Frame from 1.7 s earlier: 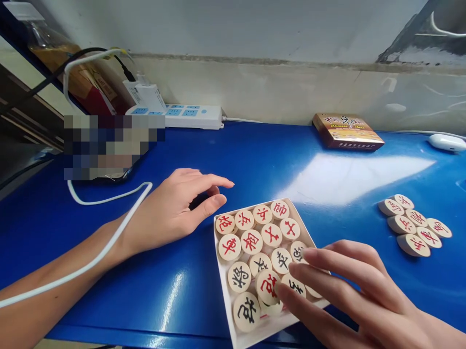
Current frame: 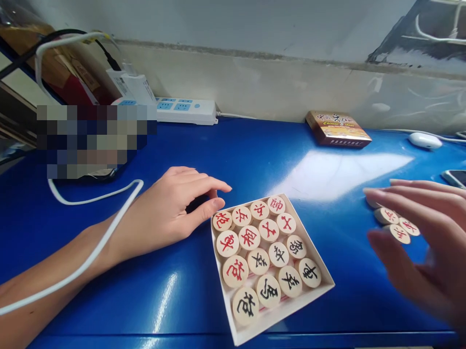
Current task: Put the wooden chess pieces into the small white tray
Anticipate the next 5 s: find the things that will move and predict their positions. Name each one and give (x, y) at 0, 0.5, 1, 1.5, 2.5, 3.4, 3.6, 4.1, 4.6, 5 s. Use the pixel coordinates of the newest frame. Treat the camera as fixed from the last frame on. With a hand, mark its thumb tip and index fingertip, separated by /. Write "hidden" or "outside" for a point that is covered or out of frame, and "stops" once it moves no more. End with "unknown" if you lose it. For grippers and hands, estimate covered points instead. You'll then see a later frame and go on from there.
wooden chess piece with red horse character: hidden hidden (278, 281) (274, 274) (259, 261) stops
wooden chess piece with red soldier character: (398, 234) (398, 234) (398, 234) (398, 234) (398, 234) (398, 234) (398, 234) (398, 234) (343, 215) (300, 258)
left hand: (225, 202)/(232, 192) (228, 196)/(232, 189) (221, 197)/(228, 189) (220, 196)/(227, 189) (222, 199)/(229, 190) (220, 199)/(228, 191) (219, 201)/(228, 192) (221, 194)/(228, 188) (221, 176)/(225, 176) (224, 177)/(227, 175)
right hand: (363, 235)/(366, 194) (348, 196)/(351, 185) (290, 296)/(276, 273) (324, 336)/(286, 280) (313, 347)/(265, 270) (336, 210)/(328, 184) (344, 214)/(329, 190) (350, 199)/(339, 184) (360, 236)/(337, 226) (318, 277)/(308, 274)

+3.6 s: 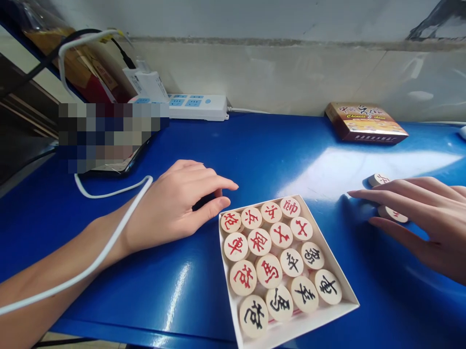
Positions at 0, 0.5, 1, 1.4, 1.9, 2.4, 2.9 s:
wooden chess piece with red soldier character: (394, 214) (394, 214) (379, 225) hidden (310, 273) (297, 267) (296, 262)
left hand: (227, 200)/(236, 191) (229, 194)/(237, 186) (229, 174)/(233, 174) (232, 175)/(236, 173) (230, 175)/(235, 173) (229, 180)/(231, 178) (226, 177)/(229, 175)
right hand: (369, 221)/(350, 192) (377, 204)/(363, 186) (389, 248)/(359, 234) (338, 295)/(326, 290) outside/(308, 272) (376, 338)/(316, 270) (373, 346)/(312, 270)

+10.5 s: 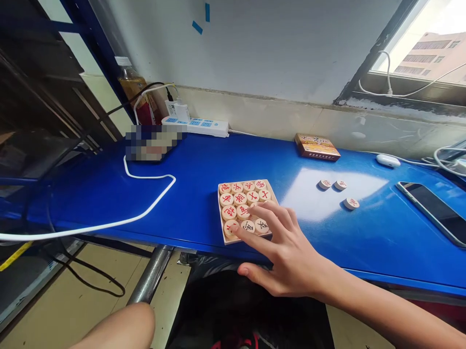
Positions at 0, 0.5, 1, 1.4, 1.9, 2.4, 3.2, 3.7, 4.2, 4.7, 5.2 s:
wooden chess piece with red chariot character: (352, 204) (352, 204) (301, 215) (254, 223) (247, 223) stops
wooden chess piece with red elephant character: (325, 184) (325, 184) (325, 184) (325, 184) (325, 184) (311, 194) (276, 217) (267, 216) (262, 217) stops
right hand: (242, 265)/(235, 230) (329, 201)/(335, 181) (299, 220)/(295, 210) (263, 246)/(256, 221) (267, 256)/(252, 234) (286, 204)/(276, 189) (281, 230)/(283, 226) (283, 238)/(271, 222) (281, 237)/(265, 225) (300, 218)/(288, 204) (286, 244)/(274, 227)

